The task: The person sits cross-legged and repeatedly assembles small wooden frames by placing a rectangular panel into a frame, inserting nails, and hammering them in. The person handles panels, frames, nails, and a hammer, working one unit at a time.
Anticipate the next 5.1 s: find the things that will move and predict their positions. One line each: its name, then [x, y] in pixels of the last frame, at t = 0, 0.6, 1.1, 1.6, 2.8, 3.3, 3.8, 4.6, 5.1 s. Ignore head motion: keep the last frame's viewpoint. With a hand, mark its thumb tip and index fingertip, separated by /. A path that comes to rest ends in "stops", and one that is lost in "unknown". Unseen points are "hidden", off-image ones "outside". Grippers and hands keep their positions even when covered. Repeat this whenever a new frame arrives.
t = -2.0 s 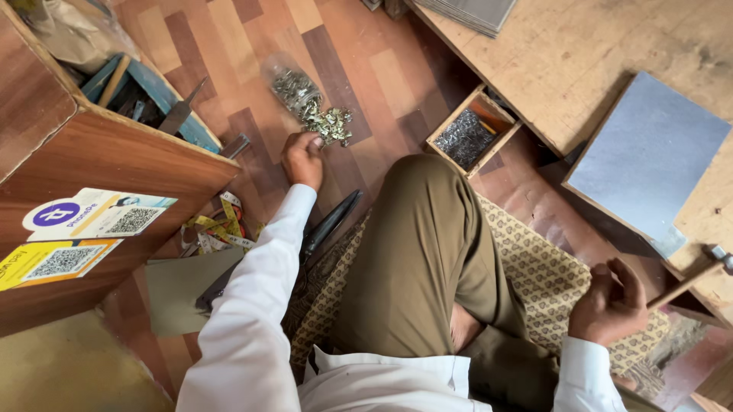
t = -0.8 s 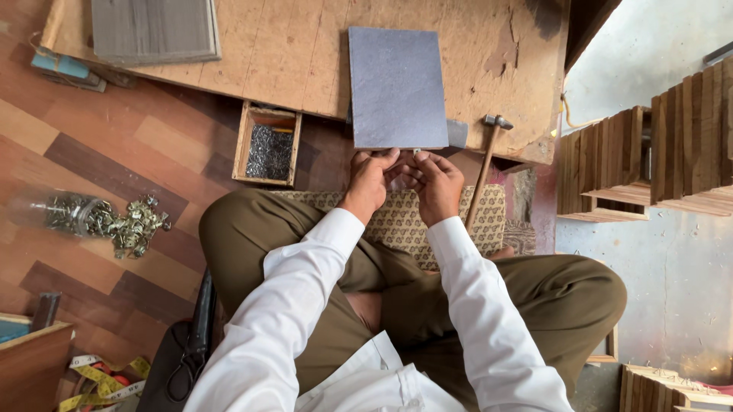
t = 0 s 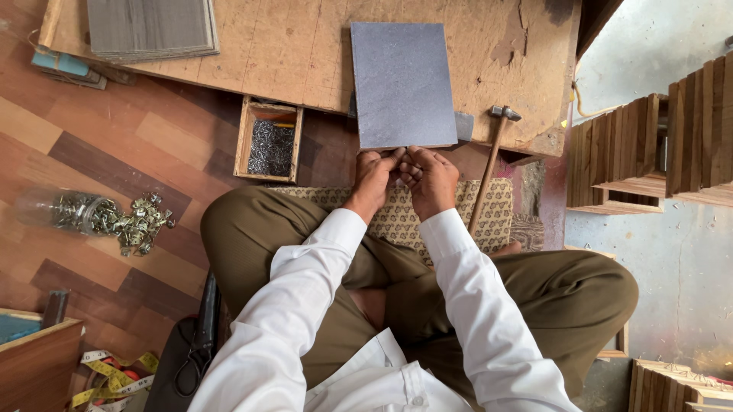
wooden frame with blue-grey panel: [403, 85] [402, 86] [400, 87] [401, 86] [403, 53] stops
small metal hanger: [405, 150] [405, 152] [405, 151] [404, 151] [398, 116] stops
left hand: [400, 147]/[403, 154] [400, 150]/[404, 153] [399, 151]/[404, 154] [399, 151]/[403, 153] [267, 147]/[272, 142] [267, 152]/[271, 151] [267, 143]/[274, 140] [399, 99]/[403, 104] [396, 103]/[399, 107]
right hand: [416, 147]/[413, 149] [415, 150]/[410, 152] [413, 148]/[404, 152] [413, 146]/[404, 150] [451, 200]/[464, 190] [453, 199]/[466, 190] [452, 197]/[463, 188] [449, 196]/[461, 186] [464, 209]/[446, 208]

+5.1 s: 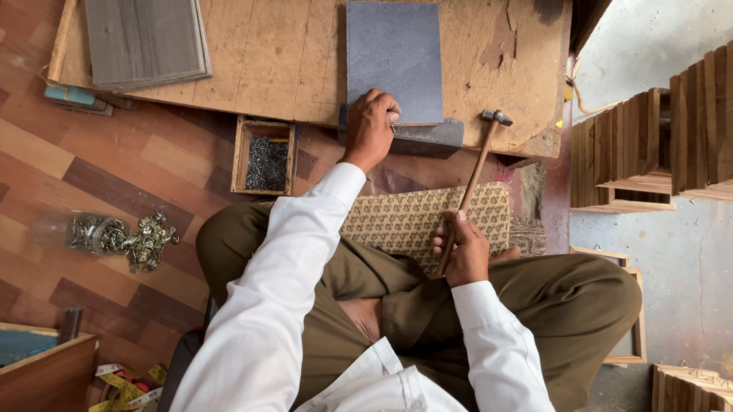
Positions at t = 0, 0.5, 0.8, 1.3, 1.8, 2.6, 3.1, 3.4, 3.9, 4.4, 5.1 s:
hammer with wooden handle: [478, 171] [436, 158] [434, 157] [429, 162] [431, 161] [466, 144] [477, 166] [472, 171] stops
wooden frame with blue-grey panel: [394, 64] [399, 63] [399, 64] [399, 64] [400, 63] [401, 64] [395, 61] [398, 59] [552, 180] [651, 330] [630, 332]
left hand: [389, 113]/[392, 116] [400, 118]/[401, 117] [400, 116]/[402, 118] [398, 116]/[401, 119] [384, 111]/[388, 112] [386, 110]/[388, 111] [397, 131]/[397, 120] [401, 112]/[404, 114] [475, 96]/[475, 94] [379, 158]/[382, 146] [355, 156]/[355, 148]
right hand: [463, 214]/[445, 214] [445, 224]/[447, 218] [447, 229]/[454, 218] [450, 226]/[460, 213] [461, 219]/[468, 205] [471, 226]/[475, 215] [472, 214]/[457, 215] [472, 212]/[476, 205] [570, 261]/[563, 246] [655, 376]/[639, 372] outside

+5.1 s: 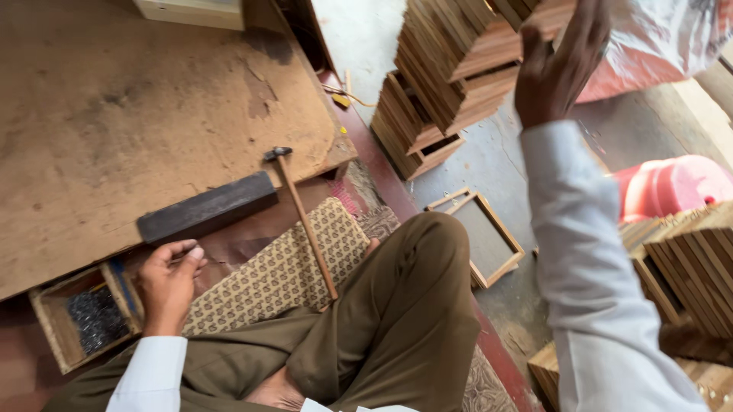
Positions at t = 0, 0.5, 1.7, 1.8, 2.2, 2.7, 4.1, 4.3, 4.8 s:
empty wooden frame: hidden outside [139, 197] [139, 197] [139, 197] [153, 185] [149, 181] [152, 182] [167, 157]
grey wood-grain panel: outside outside outside outside [49, 190] [74, 202] outside [169, 195] [328, 136]
left hand: [197, 250]/[195, 242] [222, 224]/[215, 218] outside outside [115, 224]/[109, 212] [118, 230]/[108, 222] [82, 204]/[78, 200] [100, 226]/[96, 200] [197, 204]/[192, 198]
right hand: [533, 29]/outside [445, 22]/[441, 22] [286, 197]/[286, 186] [287, 191]/[287, 181] [273, 193]/[273, 167] [254, 199]/[249, 184] [212, 197]/[201, 173] [300, 132]/[297, 132] [417, 144]/[406, 142]

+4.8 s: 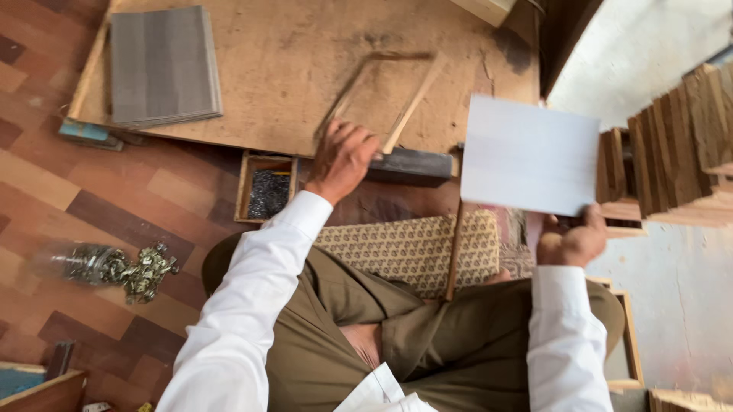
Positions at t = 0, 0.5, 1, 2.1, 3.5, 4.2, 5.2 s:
empty wooden frame: [380, 103] [358, 145] [359, 152] [367, 127] [364, 120] stops
grey wood-grain panel: [530, 156] [504, 138] [455, 130] [368, 121] [365, 115] stops
left hand: [376, 152]/[375, 145] [328, 162]/[348, 152] [334, 182]/[341, 181] [319, 150]/[314, 135] [265, 201]/[272, 202] [272, 191]/[277, 187] [398, 149]/[401, 149]
right hand: [599, 209]/[588, 201] [567, 196]/[555, 185] [510, 184]/[503, 177] [416, 171]/[416, 165] [415, 164]/[415, 157] [413, 158]/[416, 155] [418, 175]/[419, 156]

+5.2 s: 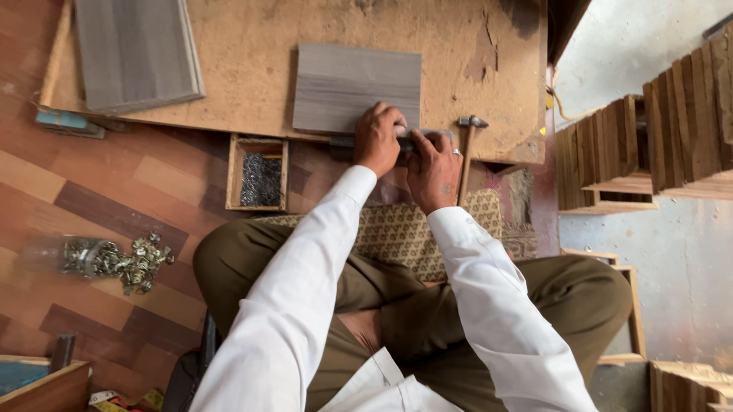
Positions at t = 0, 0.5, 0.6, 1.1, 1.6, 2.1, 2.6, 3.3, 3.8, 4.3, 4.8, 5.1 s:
hammer with wooden handle: [465, 175] [465, 177] [466, 175] [434, 173] [463, 151] [473, 164] [444, 178] [451, 187] [455, 186] [454, 185] [432, 172] [443, 166]
right hand: [416, 154]/[417, 133] [463, 214]/[445, 213] [464, 217]/[453, 213] [448, 227]/[456, 214] [469, 223]/[474, 207] [468, 218]/[458, 213] [437, 220]/[426, 217] [446, 220]/[437, 222] [451, 221]/[436, 220] [451, 222]/[434, 223] [448, 231]/[455, 216] [453, 230]/[462, 216]

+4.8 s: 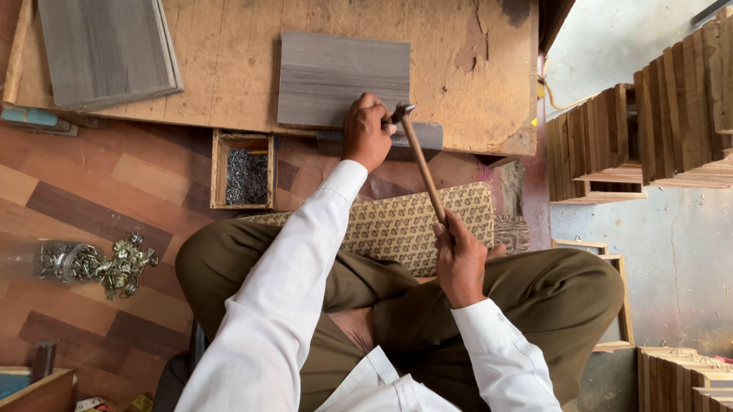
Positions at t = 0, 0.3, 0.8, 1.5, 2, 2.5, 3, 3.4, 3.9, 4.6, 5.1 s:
hammer with wooden handle: [423, 166] [434, 160] [456, 141] [471, 150] [429, 159] [429, 167] [407, 166] [395, 166] stops
empty wooden frame: [344, 86] [344, 87] [345, 86] [346, 86] [346, 85] [344, 86] [377, 88] stops
grey wood-grain panel: [344, 81] [344, 82] [345, 82] [346, 82] [346, 80] [344, 81] [377, 83] stops
left hand: [391, 125]/[388, 126] [395, 126]/[391, 125] [377, 120]/[380, 119] [379, 121]/[379, 120] [380, 120]/[380, 120] [298, 122]/[300, 104] [330, 128]/[327, 115] [333, 127]/[323, 112] [263, 170]/[261, 166] [248, 179]/[255, 176] [249, 177]/[258, 172]
right hand: [439, 225]/[447, 210] [445, 225]/[453, 210] [460, 221]/[471, 202] [461, 226]/[467, 209] [450, 222]/[457, 207] [443, 219]/[449, 207] [422, 215]/[426, 202] [413, 214]/[416, 201] stops

